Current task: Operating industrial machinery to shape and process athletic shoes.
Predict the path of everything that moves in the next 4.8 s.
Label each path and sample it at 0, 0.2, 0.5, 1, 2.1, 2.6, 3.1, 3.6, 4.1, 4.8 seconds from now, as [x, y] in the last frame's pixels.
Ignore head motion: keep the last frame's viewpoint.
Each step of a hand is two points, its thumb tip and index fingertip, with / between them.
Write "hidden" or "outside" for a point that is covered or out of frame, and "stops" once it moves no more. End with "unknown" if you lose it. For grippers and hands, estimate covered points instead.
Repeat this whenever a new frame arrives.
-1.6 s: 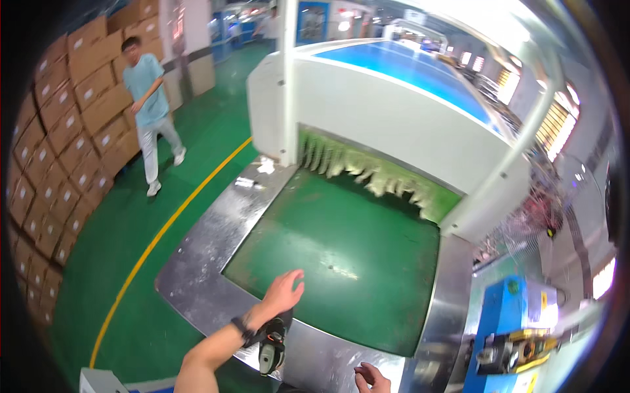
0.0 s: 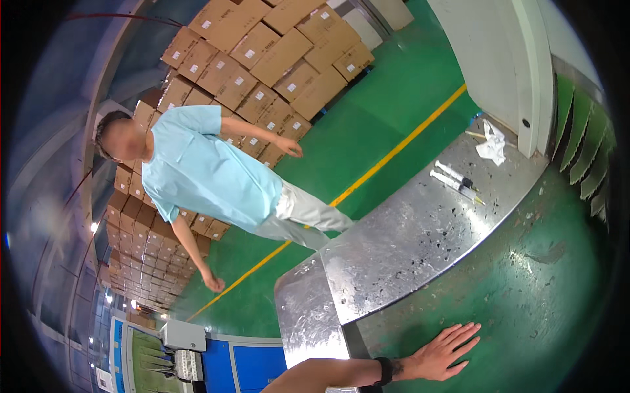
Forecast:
left hand: [464, 361]/[478, 333] [463, 358]/[477, 334] [465, 357]/[476, 335] outside outside outside unknown

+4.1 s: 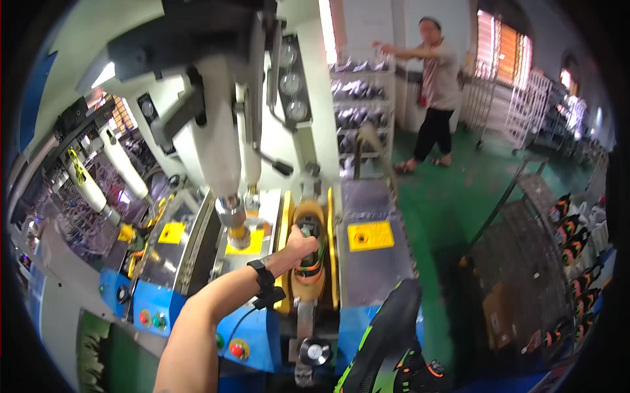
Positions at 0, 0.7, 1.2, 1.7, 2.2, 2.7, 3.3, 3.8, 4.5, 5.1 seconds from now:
black athletic shoe with green and orange trim: [392, 352] [309, 249] [311, 251] [292, 250] hidden hidden hidden hidden hidden hidden
black athletic shoe with green and orange trim: [308, 248] [183, 387] [202, 387] [200, 388] outside outside outside hidden hidden hidden
left hand: [313, 242]/[306, 229] outside/[192, 391] outside outside outside outside outside unknown
right hand: outside/[425, 385] [311, 232]/[315, 227] [312, 247]/[324, 234] [213, 352]/[194, 326] outside outside outside unknown

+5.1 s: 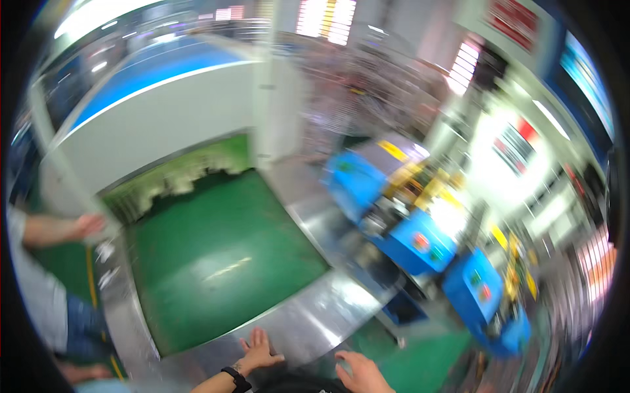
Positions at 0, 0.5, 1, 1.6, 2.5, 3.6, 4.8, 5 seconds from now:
left hand: [286, 360]/[270, 332] [290, 360]/[272, 330] [292, 353]/[259, 332] [297, 350]/[262, 328] [267, 336]/[243, 325] [269, 334]/[235, 332] [262, 338]/[246, 335] [263, 345]/[247, 342]
right hand: [339, 365]/[341, 351] [327, 315]/[332, 292] [326, 321]/[331, 291] [327, 318]/[332, 287] stops

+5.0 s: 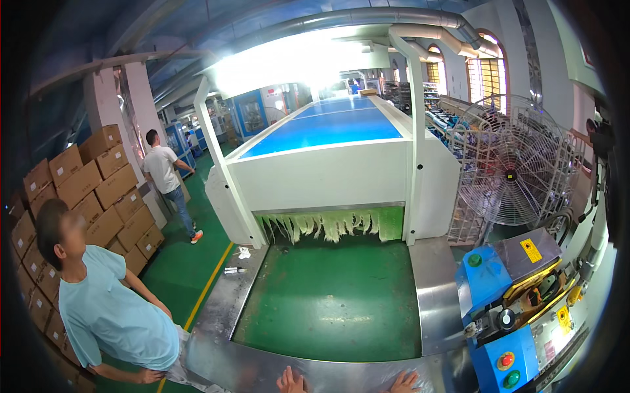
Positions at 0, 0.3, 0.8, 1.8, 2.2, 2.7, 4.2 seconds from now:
black athletic shoe with green and orange trim: hidden hidden hidden hidden hidden outside [413, 388]
left hand: [310, 384]/[300, 374] [306, 381]/[304, 375] [313, 380]/[314, 378] outside outside [404, 388]/[433, 364] outside/[398, 355]

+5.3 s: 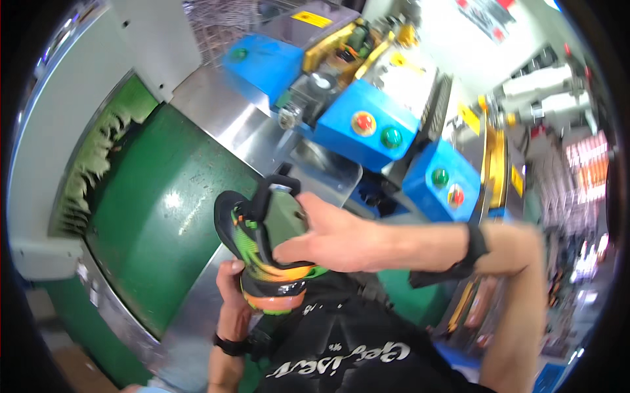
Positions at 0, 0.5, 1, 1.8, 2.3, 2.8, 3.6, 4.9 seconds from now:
black athletic shoe with green and orange trim: [266, 246] [260, 221] stops
black athletic shoe with green and orange trim: [356, 44] [356, 44] [356, 44] [346, 25] [338, 191] [310, 320] [287, 332] [319, 351]
left hand: [239, 262]/[262, 239] [265, 268]/[258, 256] [288, 131]/[264, 99] [321, 28]/[319, 15] [371, 283]/[340, 235] [243, 352]/[259, 270] [195, 325]/[261, 283] [235, 343]/[302, 312]
right hand: [283, 245]/[291, 215] [282, 259]/[278, 236] [383, 241]/[375, 228] [417, 174]/[407, 165] [356, 183]/[310, 204] [332, 263]/[316, 299] [319, 338]/[318, 322] [321, 385]/[330, 314]

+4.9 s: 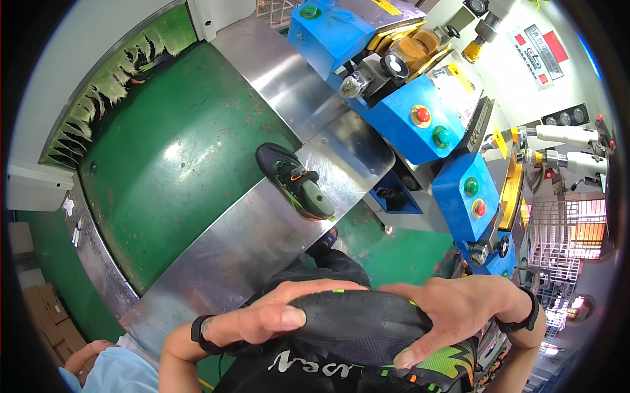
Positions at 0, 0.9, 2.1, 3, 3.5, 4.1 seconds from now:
black athletic shoe with green and orange trim: [379, 332] [370, 337] [236, 309] [252, 321] [241, 310] [228, 305]
left hand: [299, 322]/[357, 288] [306, 355]/[361, 284] [231, 339]/[219, 307] [218, 323]/[217, 303] [222, 327]/[215, 305] [218, 321]/[211, 297]
right hand: [395, 367]/[382, 294] [407, 355]/[362, 315] [209, 286]/[212, 280] [227, 271]/[248, 286] [226, 266]/[232, 277] [225, 262]/[238, 271]

